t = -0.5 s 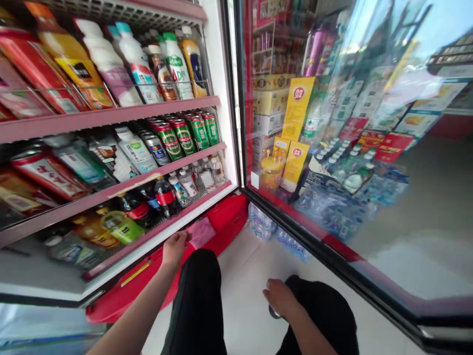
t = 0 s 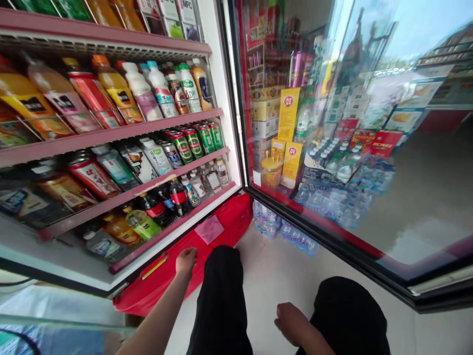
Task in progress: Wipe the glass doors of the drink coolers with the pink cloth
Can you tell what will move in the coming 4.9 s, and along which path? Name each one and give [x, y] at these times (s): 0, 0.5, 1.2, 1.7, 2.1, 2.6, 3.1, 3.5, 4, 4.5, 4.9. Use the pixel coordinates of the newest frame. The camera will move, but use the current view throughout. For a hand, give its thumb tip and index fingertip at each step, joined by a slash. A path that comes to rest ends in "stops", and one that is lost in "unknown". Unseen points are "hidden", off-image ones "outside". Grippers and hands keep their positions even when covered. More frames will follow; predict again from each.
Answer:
pink cloth: [209, 230] [211, 224] [259, 248] [258, 189] [270, 120] [278, 115] [279, 112] [278, 110] [261, 105] [257, 102] [274, 101]
left hand: [198, 244]/[195, 246] [210, 224]/[205, 224] [258, 244]/[256, 245] [249, 180]/[254, 178] [258, 102]/[257, 99] [267, 92]/[263, 90] [269, 98]/[265, 93] [262, 119]/[266, 103] [239, 122]/[239, 105] [239, 125]/[237, 105] [248, 123]/[245, 102]
right hand: [278, 323]/[278, 321] [258, 271]/[258, 270] [268, 253]/[274, 237] [272, 193]/[271, 189] [283, 108]/[287, 101] [286, 99]/[286, 103] [276, 117]/[272, 105] [273, 123]/[266, 105] [250, 119]/[245, 104] [247, 112]/[240, 95] [261, 112]/[255, 93]

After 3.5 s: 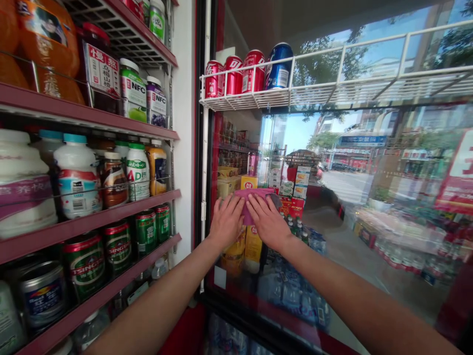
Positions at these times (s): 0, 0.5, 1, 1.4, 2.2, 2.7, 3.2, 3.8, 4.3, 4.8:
pink cloth: [253, 204] [232, 194] [228, 191] [249, 194] [342, 221] [391, 232] [292, 211] [247, 200] [282, 198] [344, 202]
left hand: [242, 215]/[244, 200] [210, 215]/[212, 196] [211, 220]/[210, 197] [225, 220]/[223, 197] [279, 255]/[274, 223] [271, 252]/[266, 221] [255, 243]/[249, 217] [243, 239]/[234, 213] [267, 238]/[258, 210] [298, 244]/[293, 213]
right hand: [254, 220]/[245, 202] [222, 210]/[216, 193] [219, 202]/[212, 184] [239, 207]/[232, 188] [318, 234]/[318, 209] [351, 251]/[367, 224] [274, 228]/[275, 205] [240, 215]/[234, 199] [273, 217]/[269, 196] [327, 222]/[328, 194]

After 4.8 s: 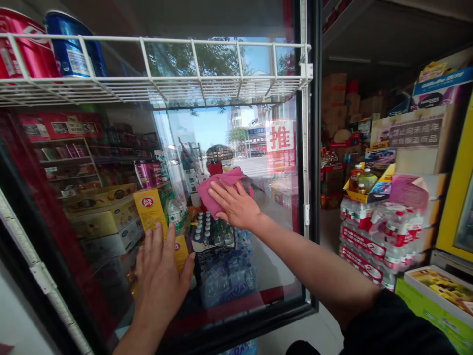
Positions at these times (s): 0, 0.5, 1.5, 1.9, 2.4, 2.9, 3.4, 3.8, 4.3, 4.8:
pink cloth: [224, 191] [272, 182] [241, 202] [190, 216] [233, 208] [259, 202] [176, 211] [137, 228] [221, 210] [256, 188]
left hand: [189, 252]/[170, 225] [203, 245]/[189, 218] [180, 264]/[161, 240] [167, 270]/[147, 245] [172, 268]/[153, 241] [153, 288]/[130, 263] [128, 304]/[99, 281] [110, 319]/[79, 294] [138, 306]/[112, 277] [160, 288]/[137, 261]
right hand: [215, 214]/[207, 190] [256, 198]/[258, 175] [226, 220]/[226, 199] [181, 241]/[172, 219] [225, 229]/[218, 209] [250, 224]/[244, 205] [168, 238]/[150, 220] [132, 257]/[109, 242] [216, 232]/[203, 215] [244, 209]/[240, 187]

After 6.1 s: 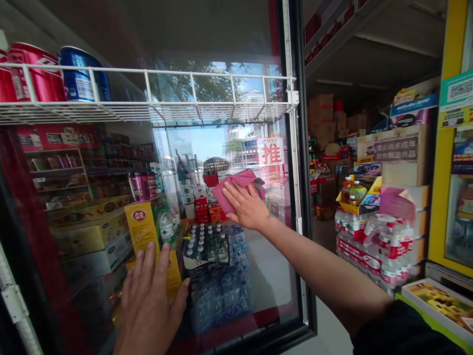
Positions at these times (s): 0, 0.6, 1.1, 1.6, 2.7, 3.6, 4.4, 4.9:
pink cloth: [238, 191] [277, 185] [234, 185] [175, 206] [209, 203] [95, 215] [77, 257] [166, 243]
left hand: [181, 277]/[166, 245] [198, 265]/[185, 237] [170, 275]/[153, 247] [160, 275]/[145, 247] [110, 300]/[83, 272] [55, 328]/[16, 299] [45, 354]/[7, 325] [98, 336]/[68, 305]
right hand: [226, 214]/[221, 189] [257, 196]/[269, 176] [215, 200]/[223, 176] [162, 234]/[154, 207] [192, 225]/[191, 200] [75, 250]/[49, 226] [60, 295]/[31, 276] [156, 272]/[136, 252]

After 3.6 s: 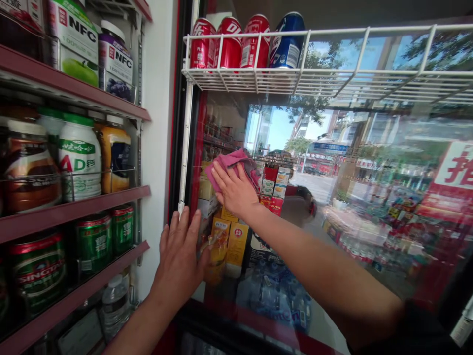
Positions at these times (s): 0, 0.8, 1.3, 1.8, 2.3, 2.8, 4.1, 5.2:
pink cloth: [233, 172] [210, 198] [273, 219] [263, 209] [208, 208] [255, 225] [241, 227] [398, 280]
left hand: [206, 242]/[198, 212] [197, 255]/[189, 225] [224, 266]/[218, 233] [209, 281]/[201, 247] [209, 297]/[203, 256] [231, 295]/[225, 256] [253, 283]/[240, 248] [332, 303]/[314, 259]
right hand: [217, 193]/[210, 169] [198, 219]/[191, 198] [257, 239]/[253, 215] [244, 228]/[241, 202] [196, 228]/[183, 206] [243, 247]/[235, 226] [244, 243]/[225, 230] [359, 280]/[372, 260]

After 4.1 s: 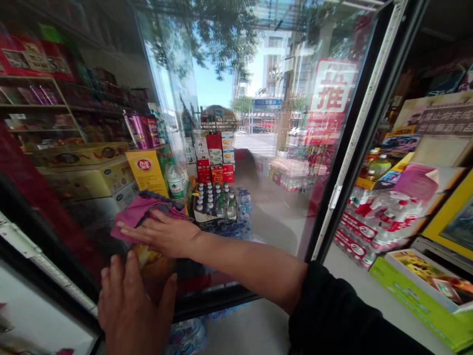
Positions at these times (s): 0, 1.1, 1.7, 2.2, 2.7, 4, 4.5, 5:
pink cloth: [148, 219] [299, 202] [322, 130] [326, 123] [316, 158] [301, 214] [314, 150] [246, 143]
left hand: [173, 272]/[130, 251] [250, 246]/[229, 218] [262, 222]/[243, 192] [263, 227]/[243, 198] [259, 237]/[238, 209] [251, 244]/[233, 216] [227, 242]/[209, 215] unknown
right hand: [157, 234]/[123, 232] [276, 213]/[283, 195] [293, 143]/[310, 114] [300, 134]/[320, 106] [288, 168]/[309, 144] [282, 221]/[291, 204] [284, 164]/[305, 137] [218, 163]/[226, 129]

